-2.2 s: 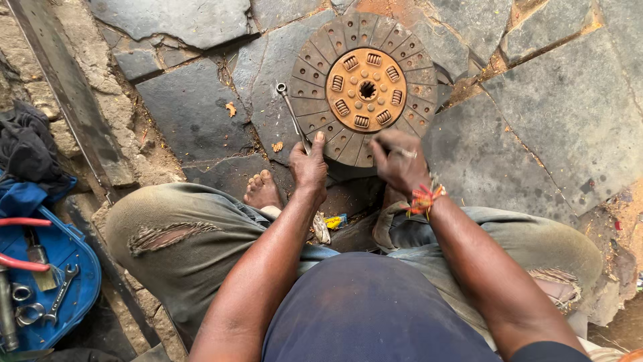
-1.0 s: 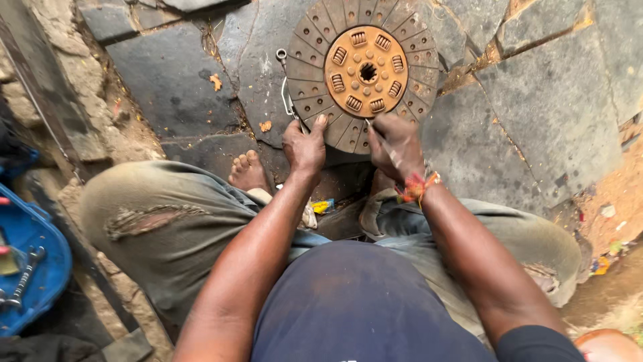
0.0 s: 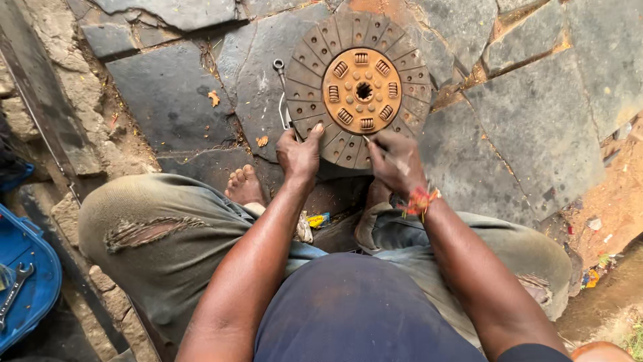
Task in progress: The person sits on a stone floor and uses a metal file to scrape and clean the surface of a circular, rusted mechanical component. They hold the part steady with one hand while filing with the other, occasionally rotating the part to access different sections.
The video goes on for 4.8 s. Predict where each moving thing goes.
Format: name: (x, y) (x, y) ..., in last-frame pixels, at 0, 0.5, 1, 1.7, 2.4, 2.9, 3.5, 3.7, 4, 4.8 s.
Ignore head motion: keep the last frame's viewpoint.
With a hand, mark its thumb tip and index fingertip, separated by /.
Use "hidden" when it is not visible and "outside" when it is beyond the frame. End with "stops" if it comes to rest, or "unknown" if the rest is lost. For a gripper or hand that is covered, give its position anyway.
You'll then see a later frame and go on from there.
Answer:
long ring-end wrench: (287, 103) (284, 107) (281, 95) (281, 97) (280, 98) (279, 93) (281, 85) (279, 91) (278, 98) (279, 98)
thin metal file: (386, 156) (373, 196) (398, 157) (382, 181) (381, 164) (387, 184) (399, 178) (390, 172) (393, 189) (405, 168)
left hand: (321, 129)/(310, 130) (319, 126)/(308, 123) (319, 117)/(305, 119) (319, 121)/(301, 126) (318, 131)/(301, 135) (321, 125)/(303, 120) (315, 120)/(300, 121) (314, 121)/(297, 123) (313, 117)/(299, 115) (316, 124)/(306, 130)
right hand: (371, 144)/(372, 142) (361, 165)/(368, 170) (380, 144)/(384, 147) (370, 159)/(376, 161) (372, 157)/(374, 160) (374, 166)/(377, 167) (383, 162)/(386, 162) (380, 161)/(383, 160) (380, 171)/(381, 165) (391, 151)/(393, 156)

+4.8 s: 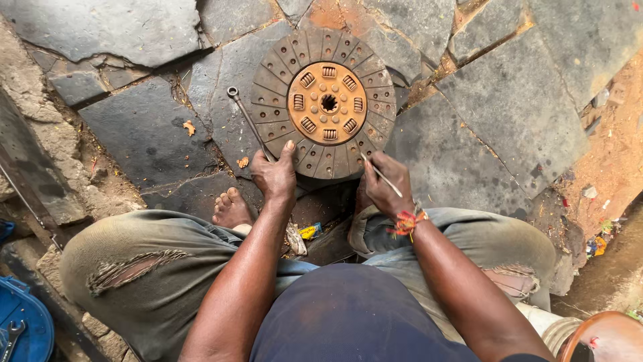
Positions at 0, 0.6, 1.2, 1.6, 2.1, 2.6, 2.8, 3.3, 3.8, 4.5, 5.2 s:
long ring-end wrench: (251, 125) (251, 129) (250, 126) (248, 117) (246, 119) (243, 123) (241, 124) (242, 121) (239, 124) (238, 114) (225, 103)
thin metal file: (382, 175) (387, 180) (394, 190) (392, 170) (385, 151) (389, 150) (389, 153) (388, 155) (378, 164) (394, 140) (413, 141)
left hand: (291, 144)/(283, 151) (291, 143)/(279, 146) (290, 138)/(274, 142) (287, 141)/(273, 148) (286, 142)/(265, 148) (282, 145)/(269, 152) (281, 146)/(268, 152) (283, 146)/(269, 151) (283, 146)/(268, 151) (279, 142)/(266, 147) (256, 123)/(261, 130)
right hand: (366, 160)/(369, 165) (369, 166)/(366, 161) (374, 184)/(375, 182) (375, 158)/(379, 159) (367, 141)/(371, 142) (372, 145)/(374, 145) (370, 146)/(377, 148) (371, 144)/(375, 153) (363, 146)/(366, 149) (377, 130)/(378, 138) (381, 141)/(384, 150)

